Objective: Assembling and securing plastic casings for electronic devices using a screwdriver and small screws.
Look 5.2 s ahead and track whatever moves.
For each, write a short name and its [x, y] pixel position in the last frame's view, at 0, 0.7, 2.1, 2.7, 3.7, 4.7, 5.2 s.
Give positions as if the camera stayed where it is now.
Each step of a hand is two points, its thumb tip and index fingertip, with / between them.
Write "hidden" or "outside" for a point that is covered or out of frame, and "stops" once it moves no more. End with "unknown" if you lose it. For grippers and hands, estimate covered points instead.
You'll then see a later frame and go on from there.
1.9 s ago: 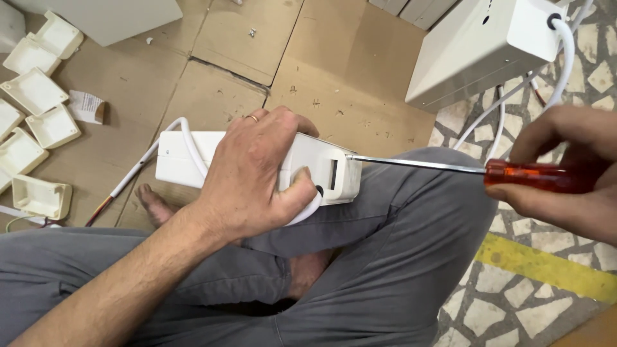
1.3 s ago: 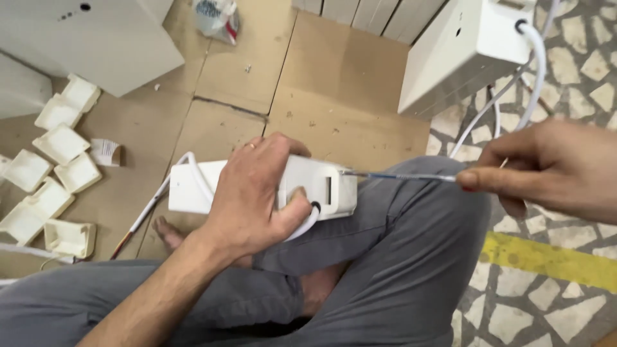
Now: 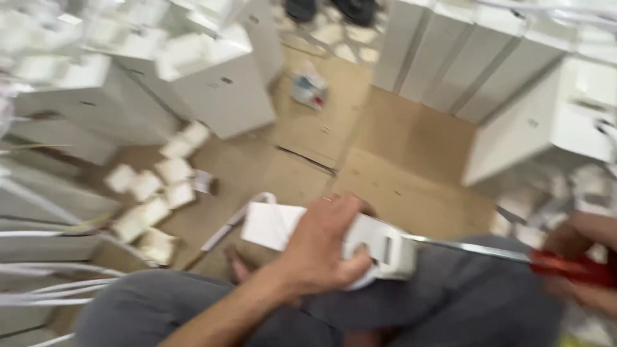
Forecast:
white device casing with cable and fitted cover: [328, 241] [362, 234] [323, 242] [324, 240] [276, 264] [276, 217] [278, 201]
red-handled screwdriver: [530, 259] [555, 263] [562, 262] [561, 259] hidden outside outside
left hand: [364, 253]/[367, 218] [381, 253]/[380, 220] [381, 256]/[378, 221] [377, 254]/[375, 219] [370, 278]/[365, 201] [309, 226]/[294, 163] [259, 178]/[255, 172]
right hand: [551, 279]/[549, 253] [580, 282]/[598, 285] [567, 275]/[570, 252] [573, 257]/[591, 275] outside [335, 229]/[343, 166] [339, 213]/[357, 160]

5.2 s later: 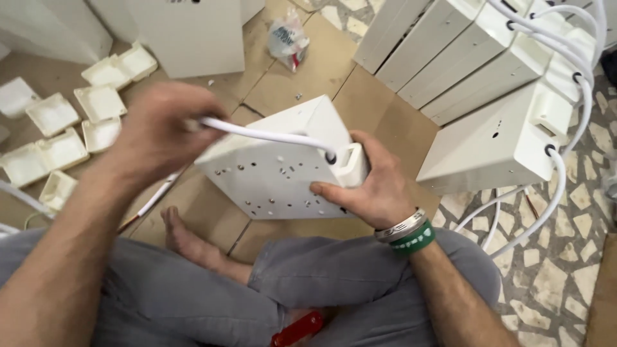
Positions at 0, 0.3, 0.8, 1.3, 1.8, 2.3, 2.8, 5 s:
white device casing with cable and fitted cover: [284, 166] [311, 152] [434, 143] [431, 141] [463, 122] [483, 109] stops
right hand: [316, 189]/[344, 136] [338, 161]/[376, 119] [459, 119]/[502, 89] [435, 184]/[479, 123] [454, 157]/[515, 90] [469, 137]/[540, 73] [448, 151]/[482, 113] unknown

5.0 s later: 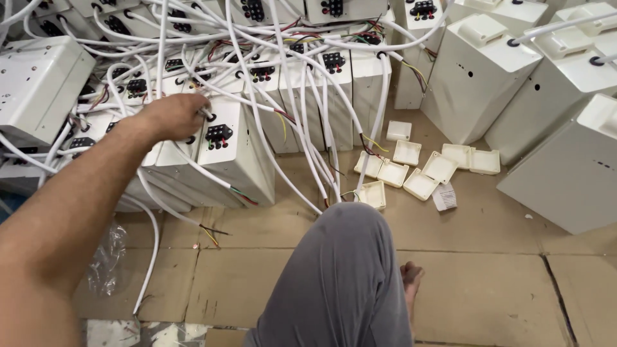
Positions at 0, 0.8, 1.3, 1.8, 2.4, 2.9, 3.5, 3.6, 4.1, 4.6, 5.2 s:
white device casing with cable and exposed terminal block: [234, 149] [226, 208] [360, 236] outside outside outside outside outside outside outside outside
left hand: [201, 114]/[199, 103] [189, 197]/[184, 186] unknown

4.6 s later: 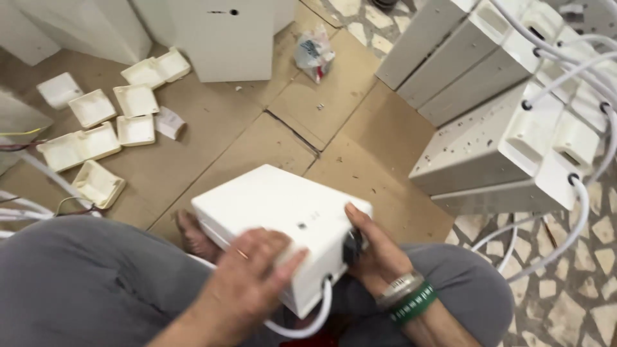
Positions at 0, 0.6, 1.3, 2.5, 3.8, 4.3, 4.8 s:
white device casing with cable and exposed terminal block: [281, 227] [301, 221] [296, 208] [293, 196] [296, 203] [299, 205] [301, 210]
cream plastic terminal cover: [135, 129] [135, 129] hidden [257, 119] [253, 118] [253, 119] [252, 124]
small plastic screw bag with red print: [314, 53] [314, 53] [314, 53] [314, 53] [354, 162] [349, 169] [367, 204]
left hand: [281, 286]/[302, 245] [278, 321]/[297, 287] [153, 145]/[151, 140] [257, 144]/[252, 136] [250, 143]/[244, 135] [252, 144]/[246, 138] [249, 146]/[244, 142]
right hand: [354, 207]/[338, 208] [307, 255]/[337, 206] [306, 268]/[336, 209] [322, 66]/[323, 44] [350, 186]/[368, 136] [347, 175]/[351, 147] [367, 208]/[357, 201]

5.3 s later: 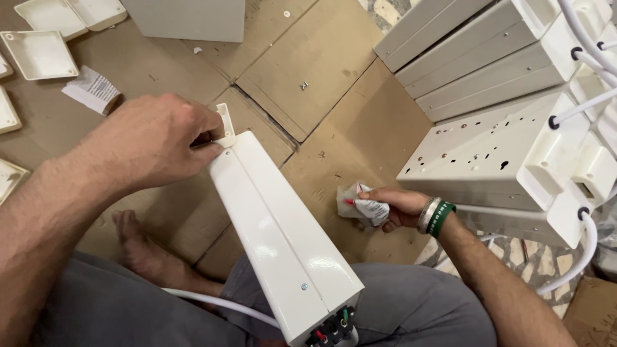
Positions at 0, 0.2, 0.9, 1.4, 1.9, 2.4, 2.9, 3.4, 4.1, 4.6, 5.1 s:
white device casing with cable and exposed terminal block: [284, 241] [283, 240] [287, 242] [286, 243] [279, 237] [279, 222] [278, 227] [286, 231] [281, 227] stops
cream plastic terminal cover: [223, 126] [221, 127] [222, 127] [222, 130] [217, 126] [215, 114] [215, 116] [225, 114] [221, 112] [224, 111] [231, 116]
small plastic screw bag with red print: [362, 205] [362, 204] [369, 207] [367, 213] [340, 136] [271, 17] stops
left hand: [217, 151]/[213, 139] [216, 152]/[210, 143] [215, 150]/[206, 141] [213, 153]/[205, 145] [214, 148]/[209, 137] [212, 140]/[204, 130] [213, 143]/[206, 133] [219, 141]/[210, 129] [217, 139]/[210, 127] [218, 138]/[209, 127] [224, 141]/[216, 130]
right hand: [361, 195]/[357, 212] [366, 190]/[359, 211] [379, 189]/[366, 208] [374, 228]/[358, 194] [348, 147]/[345, 110] [298, 58]/[308, 50] [301, 91]/[295, 86] [332, 142]/[326, 136] [314, 86]/[316, 82] [334, 158]/[333, 153] [383, 160]/[382, 151]

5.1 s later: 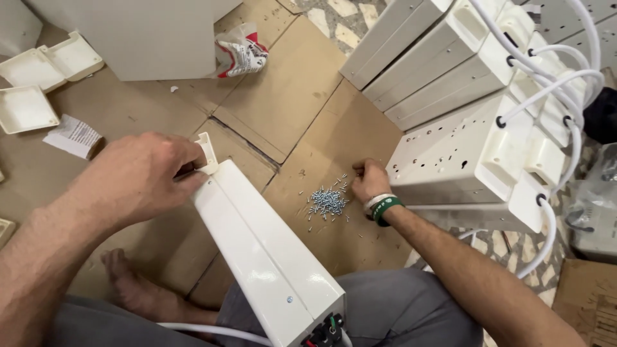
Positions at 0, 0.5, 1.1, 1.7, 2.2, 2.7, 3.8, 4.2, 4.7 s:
white device casing with cable and exposed terminal block: [268, 255] [269, 256] [270, 257] [271, 258] [282, 302] stops
cream plastic terminal cover: [205, 154] [205, 153] [207, 153] [212, 148] [305, 269] hidden outside outside outside
small silver screw: hidden hidden hidden hidden hidden hidden outside outside [392, 332]
left hand: [201, 179]/[192, 169] [200, 181]/[193, 170] [202, 178]/[193, 170] [209, 174]/[202, 164] [289, 270]/[285, 284] outside outside outside outside/[389, 336]
right hand: [361, 176]/[359, 167] [355, 179]/[350, 171] [344, 196]/[332, 188] [338, 193]/[334, 189] [394, 190]/[389, 177] [445, 344]/[450, 323] outside outside outside

